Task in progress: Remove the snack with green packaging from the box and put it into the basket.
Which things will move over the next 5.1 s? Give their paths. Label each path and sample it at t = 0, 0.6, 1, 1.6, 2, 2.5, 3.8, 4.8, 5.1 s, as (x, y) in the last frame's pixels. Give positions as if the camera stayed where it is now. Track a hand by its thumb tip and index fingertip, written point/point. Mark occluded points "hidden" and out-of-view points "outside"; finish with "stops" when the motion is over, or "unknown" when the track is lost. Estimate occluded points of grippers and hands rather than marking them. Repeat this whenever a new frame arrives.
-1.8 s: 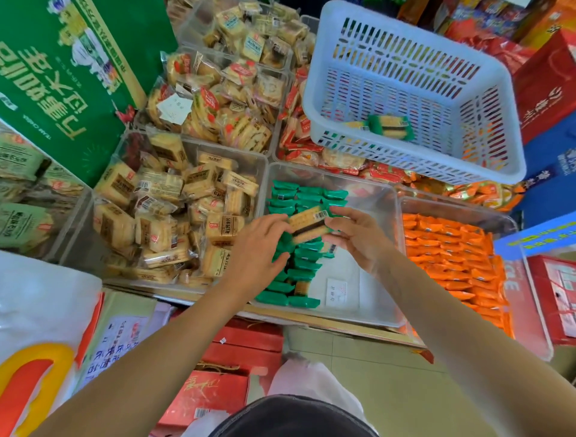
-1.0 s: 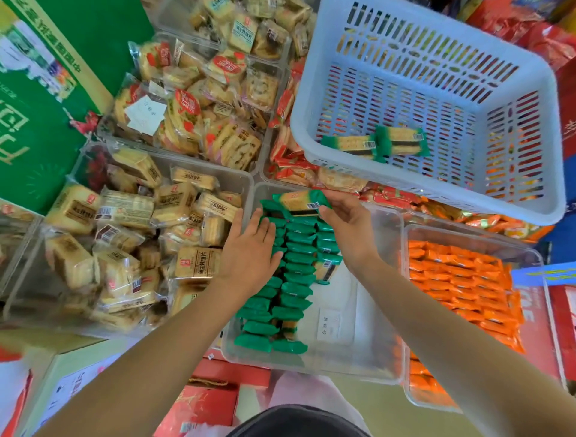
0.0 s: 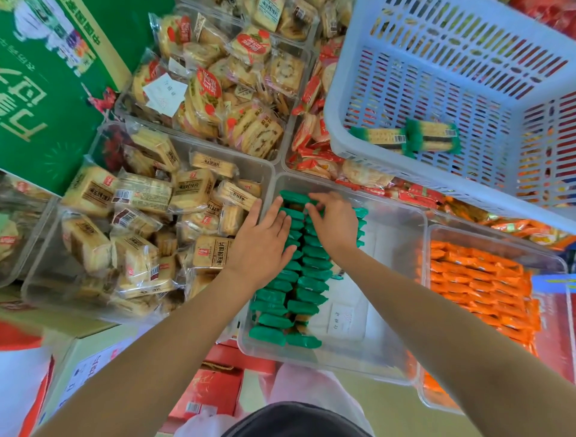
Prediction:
green-wrapped cracker packet: (296, 197) (305, 190) (325, 216) (306, 265) (302, 276) (297, 290) (326, 220) (329, 194) (312, 191)
left hand: (298, 242)/(288, 209) (298, 242)/(289, 210) (297, 219)/(288, 202) (286, 271)/(285, 253) (288, 304)/(274, 262) (267, 303)/(263, 305) (291, 256)/(290, 233) (305, 226)/(289, 192) (301, 242)/(288, 208)
right hand: (311, 202)/(311, 192) (327, 197)/(330, 200) (357, 222)/(361, 228) (339, 255)/(331, 258) (336, 264)/(329, 248) (330, 301)/(331, 293) (346, 233)/(348, 224) (350, 208)/(356, 188) (332, 202)/(333, 183)

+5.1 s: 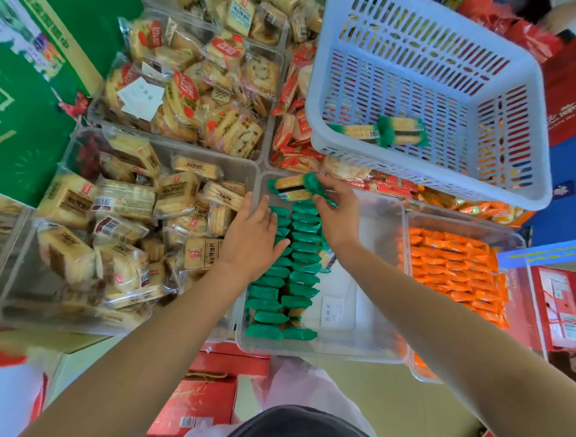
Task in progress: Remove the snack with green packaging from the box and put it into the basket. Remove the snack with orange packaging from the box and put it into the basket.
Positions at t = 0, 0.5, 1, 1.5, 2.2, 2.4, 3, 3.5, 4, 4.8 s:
green-wrapped cracker packet: (296, 187) (283, 202) (281, 196) stops
orange-wrapped cracker packet: hidden hidden hidden hidden hidden hidden (411, 358) (411, 358) (411, 358) (458, 328)
left hand: (290, 237)/(274, 205) (290, 236)/(273, 205) (291, 248)/(280, 212) (288, 258)/(281, 220) (351, 348)/(327, 308) (349, 355)/(326, 317) (451, 372)/(415, 319) (432, 375)/(419, 325) (427, 375)/(419, 323) (465, 362)/(440, 311)
right hand: (317, 196)/(317, 178) (291, 204)/(284, 196) (299, 232)/(306, 204) (301, 240)/(304, 211) (386, 327)/(393, 294) (387, 338)/(390, 304) (443, 355)/(441, 349) (426, 365)/(420, 355) (426, 358)/(427, 359) (496, 329)/(500, 334)

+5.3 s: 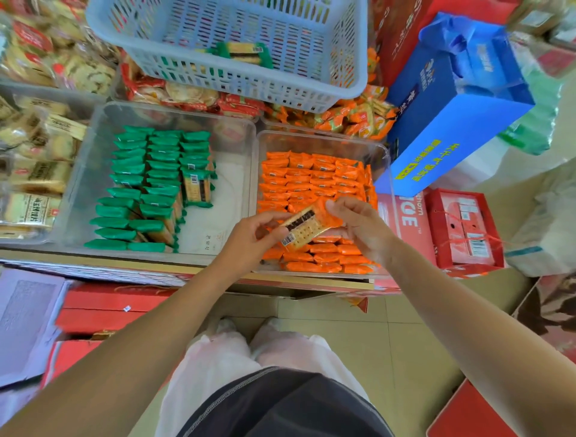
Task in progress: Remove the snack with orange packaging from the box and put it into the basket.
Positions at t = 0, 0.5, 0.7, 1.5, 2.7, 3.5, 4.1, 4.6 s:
orange-wrapped cracker packet: (308, 224) (295, 221) (283, 213) (279, 223) (275, 252) (270, 263) stops
left hand: (291, 228)/(293, 215) (282, 240)/(273, 210) (265, 217)/(265, 232) (261, 235)/(253, 212) (243, 261)/(257, 232) (249, 275)/(263, 256) (259, 277)/(262, 264) (260, 274)/(258, 267)
right hand: (325, 204)/(325, 215) (319, 204)/(313, 196) (317, 200)/(306, 204) (313, 205)/(305, 208) (285, 246)/(277, 234) (276, 265)/(273, 260) (277, 249)/(275, 249) (289, 245)/(284, 235)

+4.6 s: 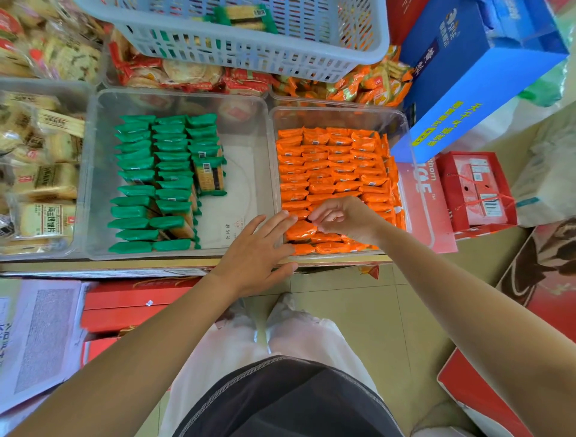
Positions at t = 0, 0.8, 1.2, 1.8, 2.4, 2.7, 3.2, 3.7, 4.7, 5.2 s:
orange-wrapped cracker packet: (301, 231) (318, 209) (327, 214) (328, 201) (326, 186) (309, 88) (259, 25) (258, 33) hidden hidden
orange-wrapped cracker packet: hidden hidden hidden hidden (297, 227) (297, 227) (297, 227) (297, 227) (295, 229) (315, 194)
left hand: (295, 261)/(288, 253) (292, 222)/(281, 194) (307, 217)/(309, 205) (295, 202)/(301, 185) (298, 198)/(298, 163) (241, 97)/(249, 71) (208, 87)/(222, 20) (223, 91)/(232, 33) (284, 219)/(278, 190) (298, 206)/(288, 180)
right hand: (318, 228)/(312, 218) (346, 193)/(346, 193) (349, 191)/(348, 195) (360, 187)/(356, 190) (355, 166)/(346, 162) (338, 78)/(336, 70) (274, 12)/(282, 4) (280, 7)/(276, 2) (300, 229)/(305, 231) (343, 178)/(341, 179)

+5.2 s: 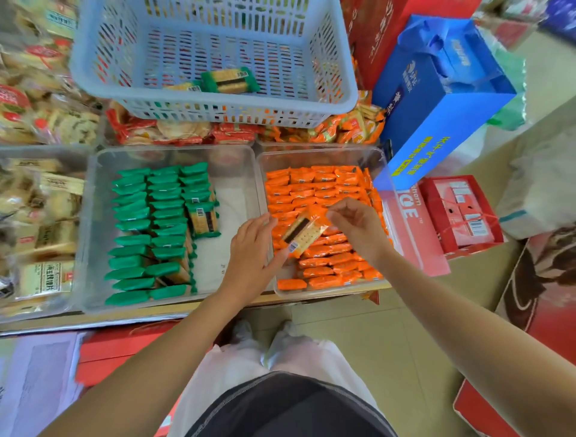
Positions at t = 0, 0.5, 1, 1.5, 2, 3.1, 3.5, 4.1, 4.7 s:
orange-wrapped cracker packet: (304, 232) (313, 229) (314, 220) (312, 211) (306, 225) (289, 263) (289, 265) stops
orange-wrapped cracker packet: (286, 253) (286, 253) (286, 253) (286, 253) (286, 253) (286, 253) (286, 253) (286, 253) (298, 219)
left hand: (288, 245)/(277, 220) (293, 232)/(288, 231) (313, 245)/(301, 204) (293, 210)/(295, 214) (286, 246)/(293, 219) (275, 258)/(280, 237) (275, 258)/(279, 237) (279, 271)/(283, 262) (274, 252)/(272, 224)
right hand: (328, 215)/(327, 216) (336, 210)/(342, 232) (341, 203)/(335, 207) (339, 204)/(345, 207) (325, 221)/(326, 207) (295, 263)/(287, 258) (300, 267)/(295, 267) (296, 256)/(294, 250) (318, 208)/(320, 205)

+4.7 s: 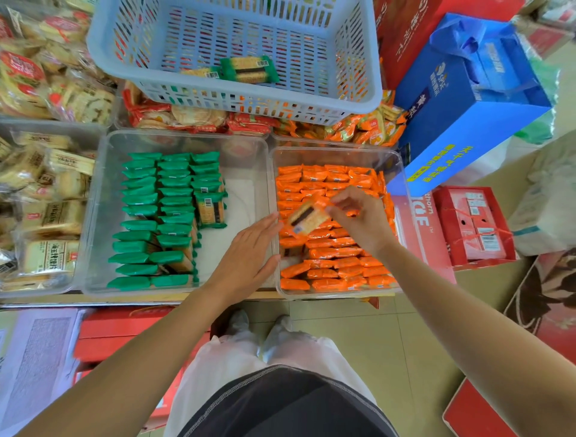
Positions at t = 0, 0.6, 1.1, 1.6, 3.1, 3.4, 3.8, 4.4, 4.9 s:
orange-wrapped cracker packet: (307, 219) (325, 214) (327, 212) (325, 212) (297, 252) (294, 260) stops
orange-wrapped cracker packet: (292, 242) (292, 242) (292, 242) (292, 242) (292, 242) (292, 242) (293, 242) (307, 220) (324, 214)
left hand: (280, 251)/(280, 222) (299, 224)/(303, 219) (294, 207)/(301, 207) (305, 208)/(306, 209) (274, 258)/(285, 242) (277, 257)/(285, 240) (278, 255)/(282, 232) (287, 234)/(281, 204) (290, 204)/(294, 206)
right hand: (329, 210)/(331, 207) (352, 205)/(352, 206) (357, 204)/(355, 207) (352, 208)/(355, 209) (291, 257)/(295, 246) (299, 240)/(293, 237) (300, 256)/(297, 240) (324, 211)/(326, 207) (352, 207)/(349, 206)

